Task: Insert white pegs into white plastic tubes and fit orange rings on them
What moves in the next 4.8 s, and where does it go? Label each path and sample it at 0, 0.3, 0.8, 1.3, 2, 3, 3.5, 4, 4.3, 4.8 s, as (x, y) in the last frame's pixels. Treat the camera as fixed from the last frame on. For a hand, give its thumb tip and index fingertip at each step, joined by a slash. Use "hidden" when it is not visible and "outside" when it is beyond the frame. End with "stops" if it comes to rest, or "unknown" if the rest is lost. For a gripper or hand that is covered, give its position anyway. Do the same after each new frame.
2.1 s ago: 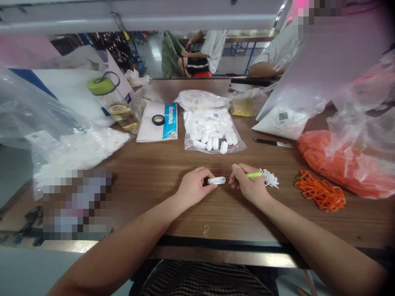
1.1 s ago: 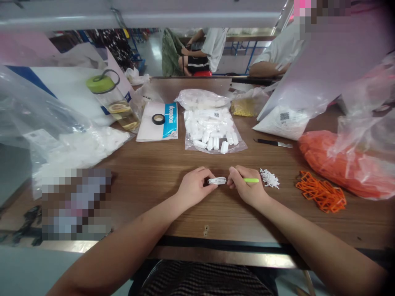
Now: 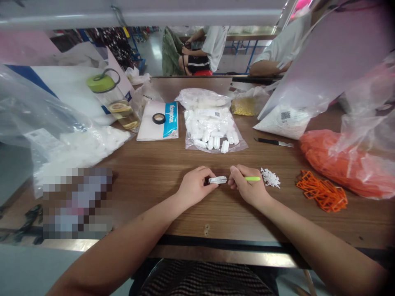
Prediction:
green-handled pick tool: (249, 178) (256, 175) (254, 174) (246, 180) (253, 174) (254, 174) (245, 175) (257, 173) (255, 174) (253, 173)
right hand: (231, 168)/(232, 184) (235, 165)/(236, 181) (235, 163)/(236, 179) (229, 170)/(234, 185) (235, 164)/(236, 180) (235, 165)/(236, 181) (229, 167)/(234, 182) (236, 162)/(238, 178) stops

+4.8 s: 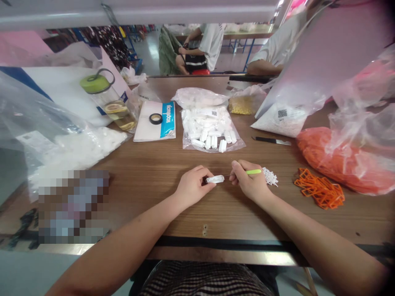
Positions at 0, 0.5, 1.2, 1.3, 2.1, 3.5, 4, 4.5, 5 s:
green-handled pick tool: (250, 172) (249, 178) (250, 174) (250, 174) (252, 173) (239, 166) stops
orange rectangular ring: hidden hidden hidden hidden hidden hidden hidden (321, 176) (290, 171)
left hand: (213, 184)/(213, 182) (214, 183)/(213, 181) (213, 184)/(213, 182) (213, 184)/(213, 182) (213, 184)/(212, 182) (213, 184)/(216, 178) (212, 183)/(216, 177) (212, 183)/(215, 178) (211, 181)/(214, 173)
right hand: (232, 162)/(235, 178) (231, 166)/(233, 182) (232, 164)/(235, 180) (232, 163)/(235, 180) (233, 164)/(236, 180) (301, 160)/(298, 165) (297, 172)/(308, 180) (337, 169)/(331, 175) (337, 166)/(332, 171)

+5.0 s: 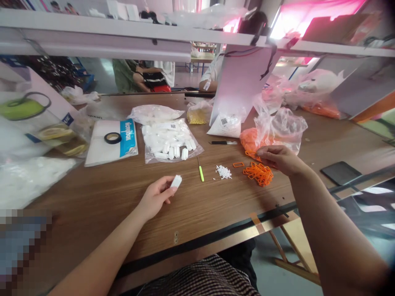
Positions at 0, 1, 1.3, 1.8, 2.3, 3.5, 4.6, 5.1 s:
orange rectangular ring: (256, 157) (177, 178) (178, 176) (177, 175) (177, 176) (178, 179) (180, 186) (177, 183)
right hand: (257, 154)/(257, 158) (181, 192)/(178, 192) (179, 186)/(179, 187) (180, 184)/(179, 183) (182, 182)/(180, 178) (180, 185)/(181, 185) (179, 183)/(183, 183) (178, 185)/(179, 181)

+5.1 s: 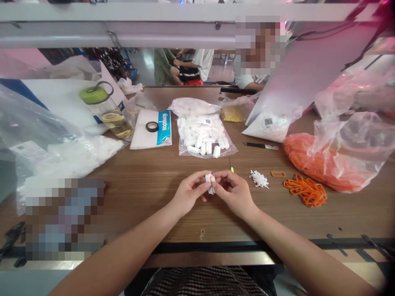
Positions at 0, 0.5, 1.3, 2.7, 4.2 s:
left hand: (211, 184)/(211, 174) (204, 176)/(204, 171) (206, 176)/(205, 171) (203, 175)/(205, 169) (208, 184)/(215, 176)
right hand: (212, 184)/(213, 179) (215, 185)/(209, 184) (215, 191)/(211, 190) (215, 184)/(213, 186) (215, 182)/(214, 183)

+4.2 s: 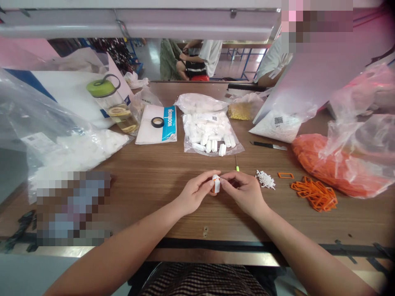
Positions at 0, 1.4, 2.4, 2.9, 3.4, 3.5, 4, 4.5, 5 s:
white plastic tube housing: (216, 183) (211, 177) (212, 181) (211, 178) (211, 178) (211, 177) (211, 175) (210, 177) (213, 179)
orange rectangular ring: (214, 187) (211, 178) (213, 183) (212, 182) (211, 179) (210, 178) (211, 176) (210, 177) (213, 179)
left hand: (214, 183)/(221, 174) (210, 174)/(211, 169) (212, 177)/(213, 173) (209, 175)/(212, 170) (212, 184)/(212, 169) (211, 183)/(211, 168) (213, 182)/(211, 165) (215, 185)/(212, 167) (212, 181)/(215, 169)
right hand: (221, 181)/(220, 182) (222, 186)/(214, 183) (221, 189)/(214, 187) (222, 188)/(215, 187) (222, 187)/(217, 188) (220, 186)/(217, 187) (217, 182)/(218, 185) stops

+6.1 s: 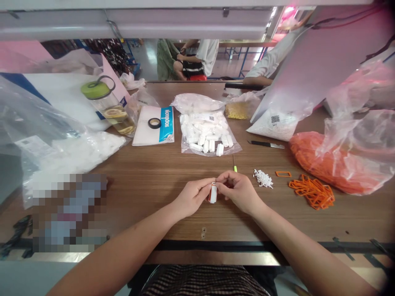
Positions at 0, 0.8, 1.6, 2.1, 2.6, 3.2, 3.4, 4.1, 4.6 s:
white plastic tube housing: (213, 193) (216, 185) (211, 178) (214, 183) (222, 173) (268, 161) (282, 158) stops
orange rectangular ring: (213, 193) (216, 185) (210, 177) (213, 183) (222, 172) (268, 161) (282, 158) stops
white plastic tube housing: (220, 150) (220, 150) (220, 150) (220, 150) (220, 150) (220, 150) (221, 148) (215, 186) (214, 190)
left hand: (214, 185)/(222, 186) (214, 191)/(212, 173) (211, 182)/(210, 170) (207, 175)/(209, 174) (210, 177)/(209, 171) (213, 182)/(214, 180) (214, 184)/(214, 181) (212, 189)/(220, 183) (211, 194)/(215, 192)
right hand: (216, 184)/(218, 184) (214, 183)/(211, 181) (212, 186)/(209, 179) (216, 181)/(206, 181) (223, 175)/(218, 169) (246, 149)/(244, 151) (217, 149)/(224, 144) (217, 190)/(214, 168) (294, 174)/(296, 178)

